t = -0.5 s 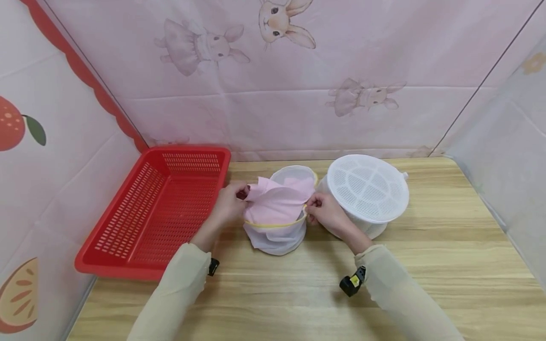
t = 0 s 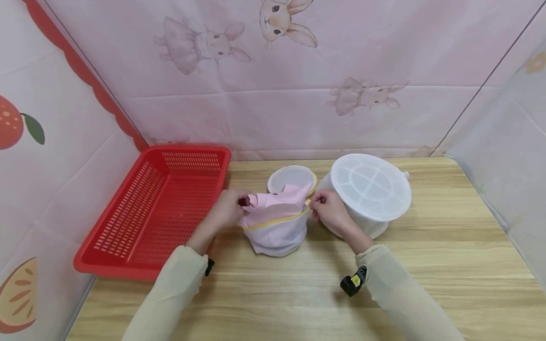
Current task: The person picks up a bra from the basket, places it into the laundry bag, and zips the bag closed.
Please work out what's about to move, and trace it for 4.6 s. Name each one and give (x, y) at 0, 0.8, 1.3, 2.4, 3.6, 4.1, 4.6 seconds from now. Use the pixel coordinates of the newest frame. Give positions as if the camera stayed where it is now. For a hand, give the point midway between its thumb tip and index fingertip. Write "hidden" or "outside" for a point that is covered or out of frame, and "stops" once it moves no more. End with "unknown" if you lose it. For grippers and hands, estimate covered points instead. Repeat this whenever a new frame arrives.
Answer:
pink bra: (276, 206) (282, 210) stops
yellow-trimmed mesh laundry bag: (277, 228) (282, 232) (283, 232) (289, 230) (291, 228) (283, 224) (284, 223)
left hand: (241, 209) (253, 211) (256, 211) (269, 216) (253, 223) (253, 199) (259, 198)
right hand: (307, 204) (305, 201) (300, 198) (302, 190) (311, 192) (310, 203) (293, 209)

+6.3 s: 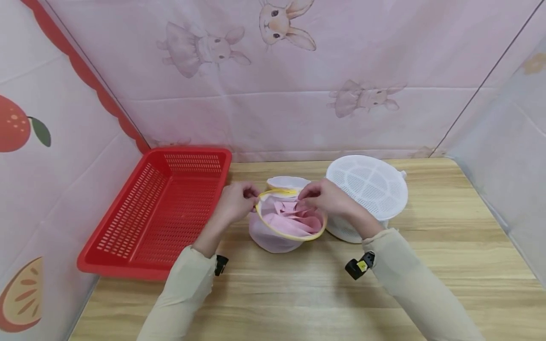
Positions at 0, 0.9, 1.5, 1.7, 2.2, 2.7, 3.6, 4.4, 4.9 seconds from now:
left hand: (256, 198) (245, 201) (247, 198) (247, 189) (259, 184) (262, 185) (263, 185) (263, 169) (267, 169)
right hand: (296, 203) (315, 216) (321, 202) (321, 202) (322, 203) stops

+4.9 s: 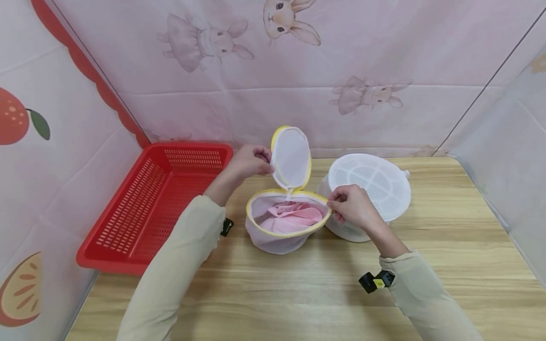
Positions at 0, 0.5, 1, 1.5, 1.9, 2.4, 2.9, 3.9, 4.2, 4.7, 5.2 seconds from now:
left hand: (269, 166) (264, 168) (258, 172) (258, 176) (256, 176) (252, 180) (255, 180) (257, 192) (258, 194) (263, 196) (276, 191)
right hand: (324, 205) (324, 205) (324, 205) (324, 204) (323, 201) (322, 196) (322, 198) (315, 201) (311, 199) (311, 208) (310, 207)

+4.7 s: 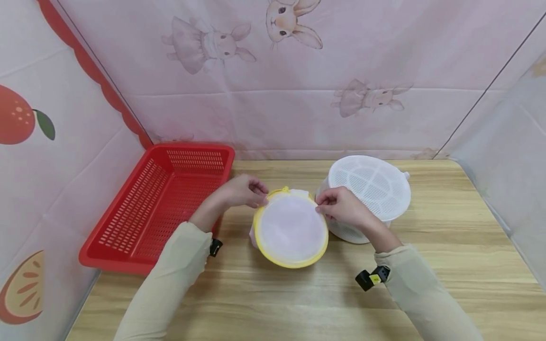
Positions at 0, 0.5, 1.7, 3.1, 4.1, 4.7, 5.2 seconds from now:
left hand: (265, 197) (278, 192) (275, 196) (263, 189) (276, 190) (275, 194) (262, 190)
right hand: (312, 209) (311, 209) (303, 204) (320, 204) (298, 203) (303, 206) (319, 204)

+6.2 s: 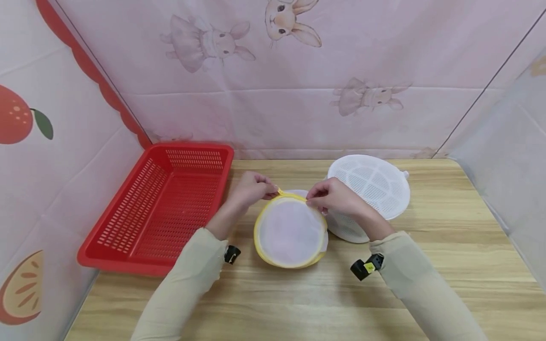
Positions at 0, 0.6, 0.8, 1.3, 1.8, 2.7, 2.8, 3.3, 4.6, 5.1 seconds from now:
yellow-trimmed mesh laundry bag: (291, 229) (292, 229) (291, 228) (295, 221) (292, 220) (298, 224) (298, 224) (294, 225) (297, 216) (295, 215)
left hand: (273, 189) (276, 190) (274, 191) (256, 191) (256, 188) (281, 187) (281, 187) (280, 187) (256, 188) (260, 184)
right hand: (304, 203) (304, 202) (304, 203) (318, 201) (318, 202) (303, 196) (304, 197) (306, 198) (324, 202) (316, 197)

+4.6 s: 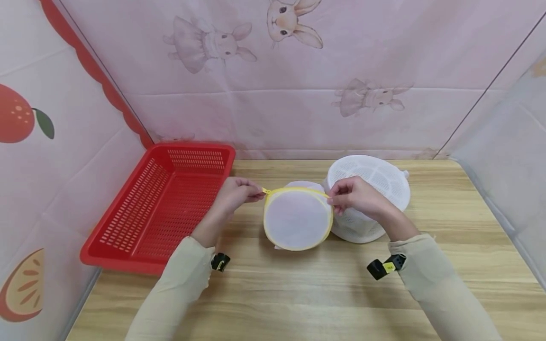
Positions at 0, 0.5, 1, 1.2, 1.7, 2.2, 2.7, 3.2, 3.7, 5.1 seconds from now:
left hand: (257, 188) (262, 184) (274, 179) (278, 179) (278, 183) (267, 185) (261, 184) (265, 182) (276, 183) (265, 184)
right hand: (325, 203) (316, 198) (305, 192) (300, 191) (303, 195) (312, 194) (318, 194) (314, 193) (304, 194) (322, 195)

